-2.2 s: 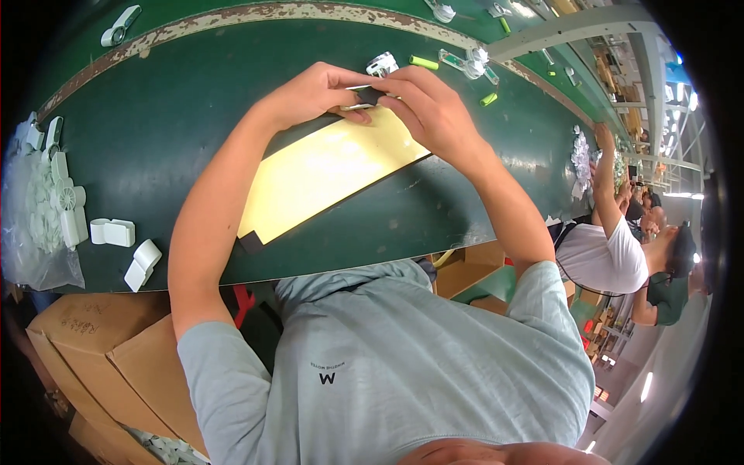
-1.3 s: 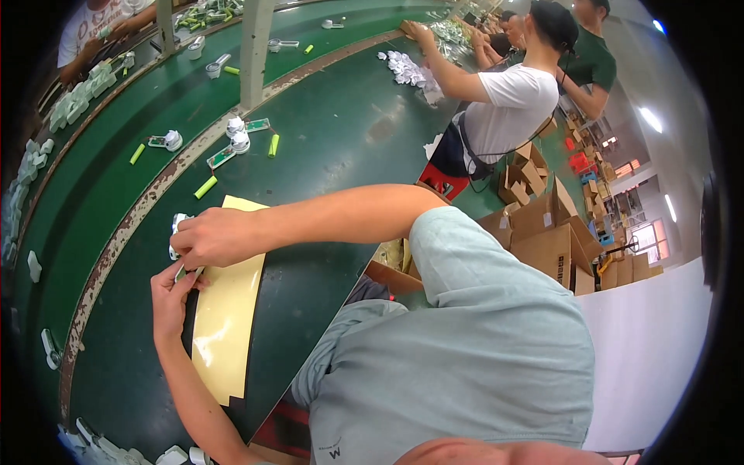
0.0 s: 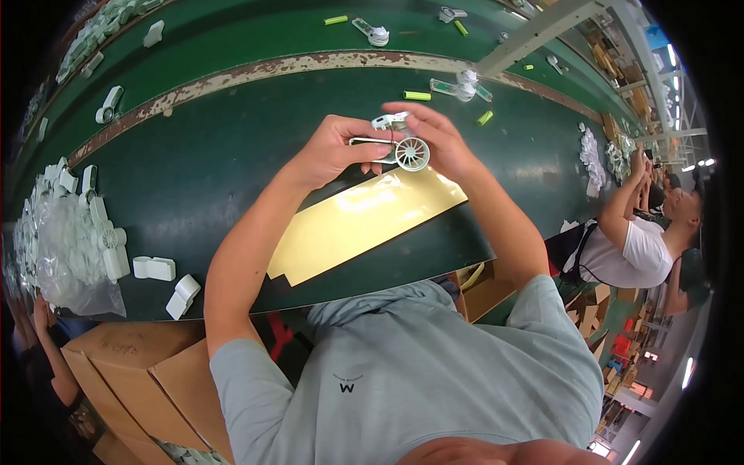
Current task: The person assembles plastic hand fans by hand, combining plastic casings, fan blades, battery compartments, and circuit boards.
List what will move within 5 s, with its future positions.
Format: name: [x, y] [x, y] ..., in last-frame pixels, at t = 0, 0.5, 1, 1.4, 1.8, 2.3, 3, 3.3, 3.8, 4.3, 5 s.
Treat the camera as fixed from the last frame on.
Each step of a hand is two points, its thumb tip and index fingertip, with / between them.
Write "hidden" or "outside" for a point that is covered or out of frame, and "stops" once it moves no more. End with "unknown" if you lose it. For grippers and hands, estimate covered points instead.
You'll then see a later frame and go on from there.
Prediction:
white fan casing with grille: [393, 152] [390, 145] [393, 149] [396, 145] [378, 142] [394, 148] [390, 147] [393, 147] [391, 149] [391, 147] [402, 148]
fan front with blades and circuit board: [391, 121] [398, 126] [397, 128] [391, 132] [376, 132] [393, 133] [394, 131] [396, 130] [394, 132] [394, 132] [403, 163]
left hand: [385, 148]/[397, 138] [379, 139]/[389, 136] [401, 157]/[398, 142] [400, 151]/[392, 131] [385, 142]/[373, 129] [401, 154]/[393, 137] [402, 153]/[393, 134] [404, 153]/[393, 136] [401, 156]/[390, 139] [401, 153]/[393, 131] [411, 170]/[401, 143]
right hand: [410, 116]/[388, 108] [415, 136]/[412, 113] [412, 134]/[411, 111] [404, 138]/[401, 114] [394, 138]/[390, 119] [415, 137]/[409, 121] [417, 140]/[414, 122] [420, 138]/[417, 124] [416, 141]/[413, 127] [422, 142]/[415, 127] [430, 113]/[413, 127]

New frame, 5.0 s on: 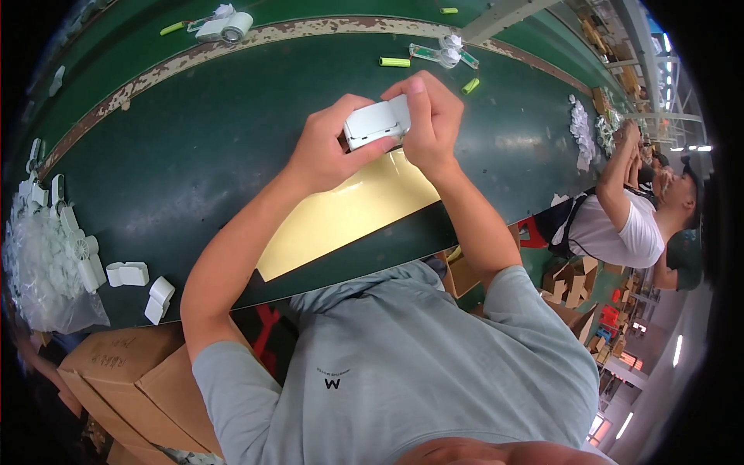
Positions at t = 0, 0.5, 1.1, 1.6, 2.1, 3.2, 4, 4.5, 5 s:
white fan casing with grille: [379, 121] [390, 130] [384, 131] [371, 110] [403, 119] [400, 113] [389, 116] [273, 21] [176, 10]
fan front with blades and circuit board: [381, 138] [393, 146] [390, 145] [377, 95] [400, 104] [402, 127] [397, 130] [282, 22] [176, 10]
fan front with blades and circuit board: [216, 15] [216, 15] [216, 15] [216, 15] [216, 15] [216, 15] [216, 15] [216, 15] [101, 83]
left hand: [390, 146]/[378, 116] [397, 150]/[387, 114] [389, 162]/[357, 145] [360, 98]/[371, 133] [384, 151]/[376, 114] [386, 146]/[385, 109] [390, 152]/[370, 119] [304, 38]/[277, 43] [120, 70]/[107, 73]
right hand: [411, 82]/[391, 97] [427, 89]/[401, 105] [428, 85]/[401, 105] [417, 79]/[384, 78] [431, 92]/[393, 105] [425, 88]/[398, 85] [424, 82]/[388, 101] [383, 74]/[368, 64] [359, 121]/[355, 122]

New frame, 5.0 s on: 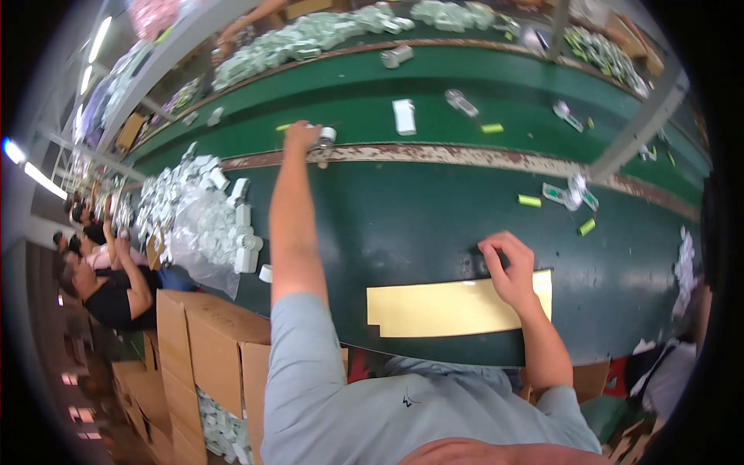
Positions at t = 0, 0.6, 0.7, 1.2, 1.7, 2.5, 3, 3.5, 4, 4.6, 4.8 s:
white fan casing with grille: [266, 273] [266, 273] [266, 273] [266, 273] [318, 276] [493, 223] [469, 217] [477, 217] [442, 198] [441, 201] [443, 204]
fan front with blades and circuit board: [307, 131] [387, 142] [424, 228] [525, 257] [517, 258] [515, 275] [497, 284] [487, 287] [439, 244] stops
small black foam pad: [373, 331] [373, 331] [373, 331] [373, 331] [373, 331] [373, 331] [373, 331] [373, 331] [373, 331] [367, 314] [426, 314]
left hand: [322, 126]/[310, 122] [392, 128]/[392, 138] [446, 193]/[440, 206] [299, 308]/[293, 268] [319, 287]/[314, 265] [479, 201]/[497, 208] [482, 211]/[479, 188] [500, 221]/[485, 188] [461, 186]/[468, 165] stops
right hand: [491, 246]/[488, 246] [471, 251]/[476, 226] [459, 257]/[471, 214] [524, 245]/[532, 225] [518, 252]/[532, 228] [500, 273]/[524, 259] [493, 286]/[510, 275] [489, 296]/[494, 282] [405, 325]/[399, 311] [378, 324]/[376, 320] [436, 319]/[437, 313]

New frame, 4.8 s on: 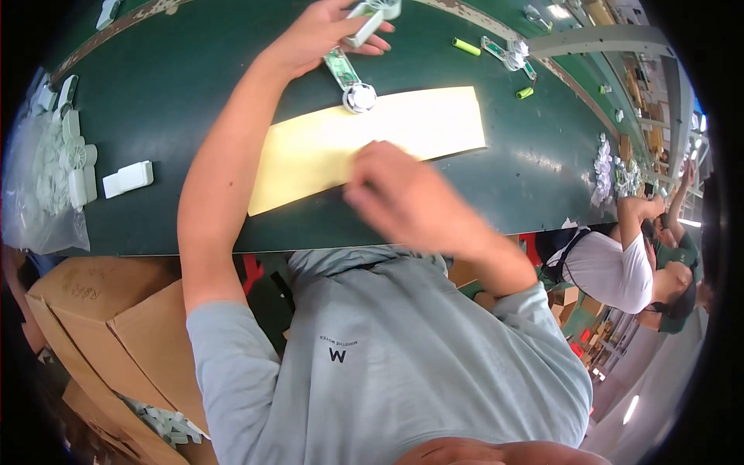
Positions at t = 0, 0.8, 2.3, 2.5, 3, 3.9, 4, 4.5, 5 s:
white fan casing with grille: [372, 20] [411, 59] [424, 25] [413, 2] [441, 80] [450, 94] stops
fan front with blades and circuit board: [352, 85] [352, 85] [397, 91] [454, 93] [497, 63] [489, 66] [485, 66] [494, 81] [501, 86]
small black foam pad: [351, 186] [395, 147] hidden hidden hidden hidden hidden hidden hidden
left hand: [376, 14]/outside [397, 59]/[412, 51] [408, 40]/[416, 18] [407, 21]/outside [416, 53]/[440, 70] [439, 65]/[452, 81] [440, 63]/[457, 80] [473, 108]/[458, 91] [484, 115]/[474, 88]
right hand: [361, 190]/[363, 182] [412, 158]/[396, 137] [436, 91]/[465, 54] [416, 99]/[467, 79] [494, 47]/[486, 47] [481, 48]/[480, 68] [478, 51]/[479, 70] [487, 69]/[477, 65] [488, 73]/[481, 67]

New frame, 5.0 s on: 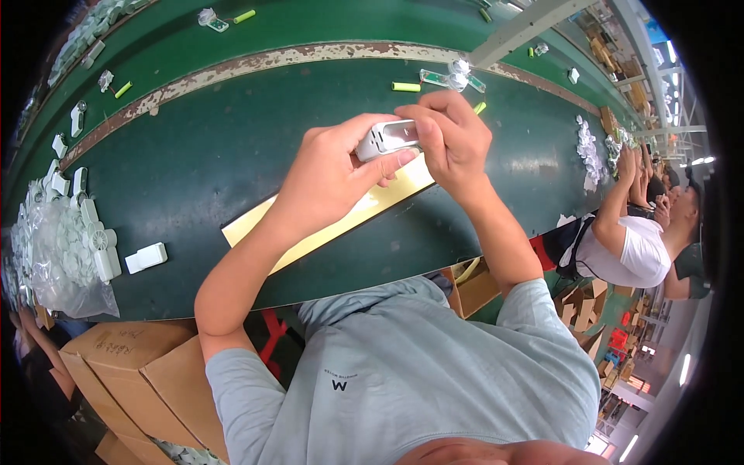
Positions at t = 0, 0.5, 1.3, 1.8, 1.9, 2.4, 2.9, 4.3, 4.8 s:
white fan casing with grille: [381, 145] [400, 136] [401, 136] [414, 161] [411, 155] [389, 165] [408, 160] [248, 4] [248, 4]
fan front with blades and circuit board: [400, 134] [406, 154] [419, 150] [421, 178] [416, 172] [395, 144] [412, 137] [248, 4] [248, 4]
fan front with blades and circuit board: [106, 80] [106, 80] [106, 80] [106, 80] [106, 80] [106, 80] [106, 80] [106, 80] [120, 25]
fan front with blades and circuit board: [212, 20] [212, 20] [212, 20] [212, 20] [212, 20] [212, 20] [212, 20] [212, 20] [145, 7]
left hand: [409, 158]/[400, 134] [412, 161]/[400, 116] [403, 161]/[390, 132] [412, 183]/[405, 136] [412, 179]/[403, 136] [380, 128]/[400, 172] [401, 176]/[400, 145] [79, 131]/[71, 134] [140, 61]/[119, 75]
right hand: [410, 115]/[404, 110] [436, 88]/[404, 98] [456, 91]/[415, 106] [462, 113]/[424, 126] [458, 105]/[418, 122] [445, 133]/[403, 132] [461, 122]/[415, 127] [370, 167]/[366, 162] [362, 181]/[358, 175]

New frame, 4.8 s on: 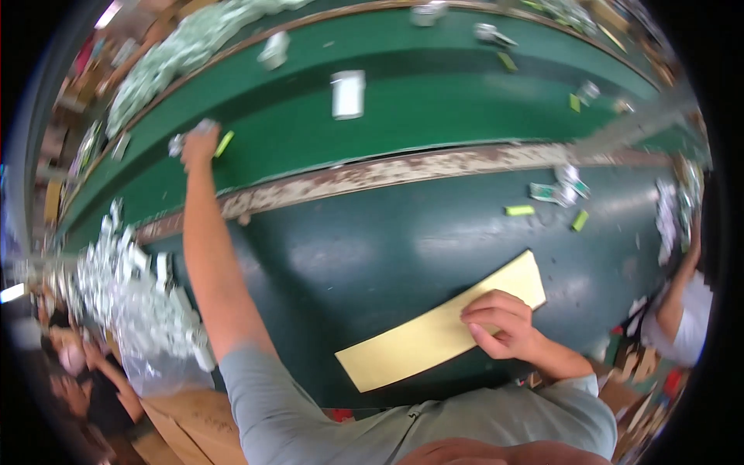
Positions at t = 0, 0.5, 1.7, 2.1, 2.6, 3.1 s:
yellow adhesive backing sheet: [442, 331] [449, 320] [546, 314] hidden hidden hidden
fan front with blades and circuit board: [179, 144] [657, 310] [609, 278] [606, 259] stops
fan front with blades and circuit board: [206, 129] [621, 292] [606, 252] [593, 211] stops
left hand: [216, 126]/[194, 136] [317, 116]/[308, 123] [552, 225]/[575, 192] [544, 233]/[549, 188] [528, 246]/[530, 205] [521, 248]/[524, 210]
right hand: [472, 323]/[469, 319] [470, 340]/[474, 303] [545, 339]/[566, 327] [546, 399]/[544, 388] unknown

